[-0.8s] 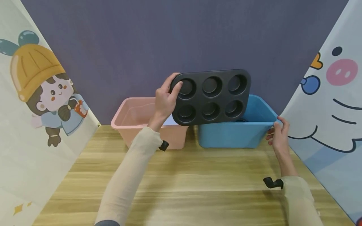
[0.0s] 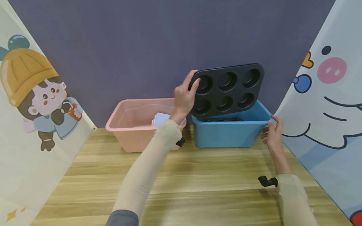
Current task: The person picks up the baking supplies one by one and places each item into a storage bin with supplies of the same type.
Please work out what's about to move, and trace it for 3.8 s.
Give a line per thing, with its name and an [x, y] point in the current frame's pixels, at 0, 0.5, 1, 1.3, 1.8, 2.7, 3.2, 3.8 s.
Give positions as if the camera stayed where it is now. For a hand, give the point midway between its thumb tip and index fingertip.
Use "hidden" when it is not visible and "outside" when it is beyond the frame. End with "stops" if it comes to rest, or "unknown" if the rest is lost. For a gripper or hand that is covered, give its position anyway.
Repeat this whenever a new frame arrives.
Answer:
black six-cup muffin pan: [226, 92] [235, 98] [234, 105] [234, 109] [227, 115] [229, 117] [225, 118] [225, 118]
left hand: [200, 75] [211, 81] [215, 87] [216, 92] [212, 98] [211, 105] [211, 105] [184, 104]

